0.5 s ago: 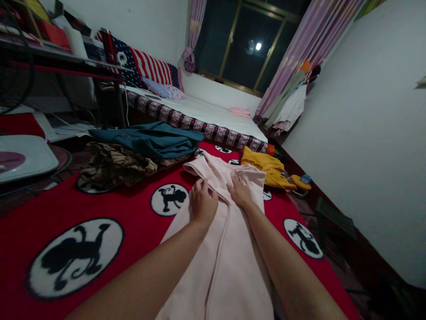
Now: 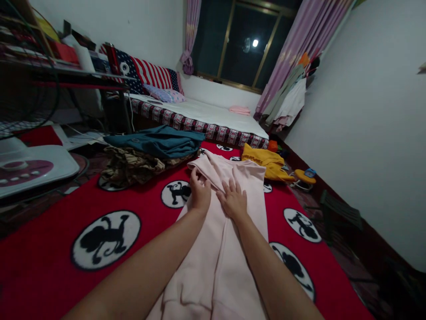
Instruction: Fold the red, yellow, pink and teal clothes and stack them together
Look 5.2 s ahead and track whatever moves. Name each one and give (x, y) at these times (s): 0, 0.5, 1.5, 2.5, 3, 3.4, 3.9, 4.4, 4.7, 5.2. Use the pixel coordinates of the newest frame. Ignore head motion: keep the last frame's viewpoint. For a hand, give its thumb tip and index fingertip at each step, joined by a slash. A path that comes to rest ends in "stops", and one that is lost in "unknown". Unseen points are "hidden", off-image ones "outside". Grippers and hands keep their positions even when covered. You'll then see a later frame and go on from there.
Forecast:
pink sweatshirt with smiley print: (220, 227) (218, 229) (222, 237) (231, 221) (227, 217) (226, 218) (224, 220) (224, 217) (222, 223) (219, 233)
right hand: (218, 193)/(223, 182) (251, 183)/(246, 177) (246, 206)/(245, 195) (266, 189)/(267, 186) (260, 164)/(260, 162) (244, 176)/(243, 168) (233, 187)/(227, 185) (215, 177)/(213, 170) (222, 189)/(219, 183) (246, 288)/(235, 242)

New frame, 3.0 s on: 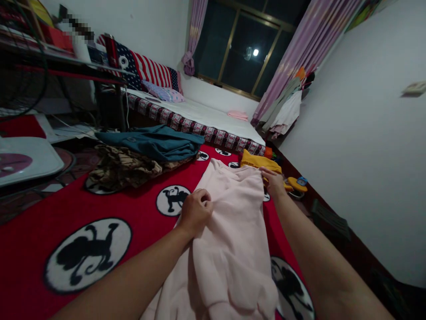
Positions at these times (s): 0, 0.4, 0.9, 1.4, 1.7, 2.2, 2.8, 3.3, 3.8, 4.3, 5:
pink sweatshirt with smiley print: (225, 227) (224, 227) (223, 230) (222, 226) (220, 233) (218, 247) (222, 257) (221, 249) (247, 192) (235, 205) (221, 230)
left hand: (207, 203)/(210, 204) (216, 207)/(226, 202) (205, 205)/(212, 207) (205, 204)/(212, 202) (205, 203)/(211, 202) (205, 204)/(215, 202) (169, 266)/(190, 281) (178, 257)/(187, 271) (222, 185)/(218, 182) (206, 215)/(206, 201) (191, 210)/(198, 203)
right hand: (260, 172)/(260, 170) (243, 183)/(242, 174) (233, 195)/(226, 192) (214, 182)/(212, 176) (221, 196)/(217, 189) (249, 312)/(237, 259) outside (257, 289)/(236, 280) (287, 198)/(272, 200) (266, 232)/(265, 216) (257, 212)/(251, 201)

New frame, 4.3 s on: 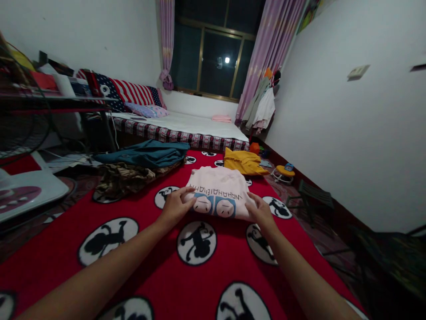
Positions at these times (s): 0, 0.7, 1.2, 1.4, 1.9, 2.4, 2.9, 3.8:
pink sweatshirt with smiley print: (217, 191) (209, 211) stops
left hand: (194, 201)/(194, 192) (182, 199)/(187, 194) (211, 192)/(207, 181) (207, 185)/(202, 179) (205, 180)/(200, 180) (205, 180)/(200, 180) (205, 180)/(200, 180) (197, 180)/(190, 175)
right hand: (244, 206)/(245, 196) (235, 193)/(230, 185) (212, 190)/(216, 181) (211, 185)/(218, 180) (218, 180)/(218, 182) (220, 180)/(219, 183) (221, 180)/(220, 183) (229, 187)/(232, 180)

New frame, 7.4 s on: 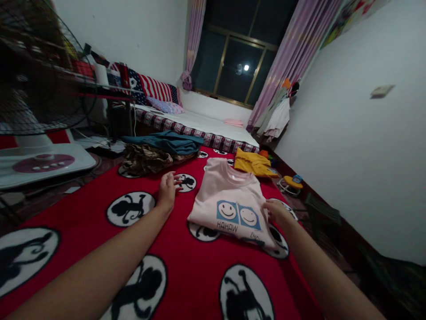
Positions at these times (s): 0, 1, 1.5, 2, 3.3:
left hand: (172, 174)/(175, 173) (203, 190)/(205, 188) (225, 203)/(229, 194) (228, 187)/(222, 175) (210, 204)/(206, 189)
right hand: (263, 199)/(260, 198) (265, 186)/(260, 181) (239, 194)/(242, 183) (240, 196)/(247, 187) (262, 202)/(275, 200)

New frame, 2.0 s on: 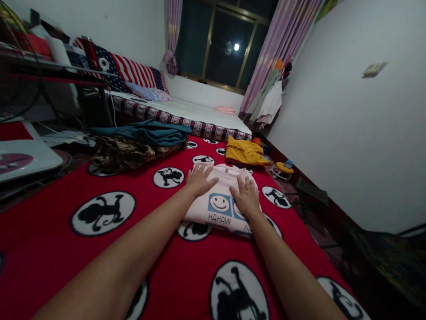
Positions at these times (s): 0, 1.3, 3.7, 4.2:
pink sweatshirt with smiley print: (222, 197) (226, 200) (242, 144) (241, 144)
left hand: (218, 179)/(212, 167) (198, 200)/(195, 183) (200, 178)/(202, 173) (200, 178)/(202, 174)
right hand: (232, 188)/(239, 177) (255, 192)/(268, 189) (251, 149)/(256, 148) (245, 148)/(249, 148)

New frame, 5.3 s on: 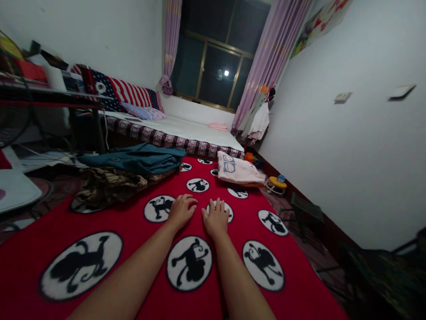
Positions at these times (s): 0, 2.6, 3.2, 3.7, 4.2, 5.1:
teal jacket: (141, 160) (181, 245) (221, 242) (217, 249) (216, 246) (201, 272)
left hand: (194, 205)/(198, 204) (175, 226)/(170, 214) (170, 229)/(177, 220) (170, 225)/(175, 220) (143, 204)/(153, 203) (208, 244)/(215, 208)
right hand: (203, 209)/(211, 200) (205, 219)/(211, 202) (272, 221)/(277, 219) (219, 265)/(222, 223) outside (232, 238)/(233, 222)

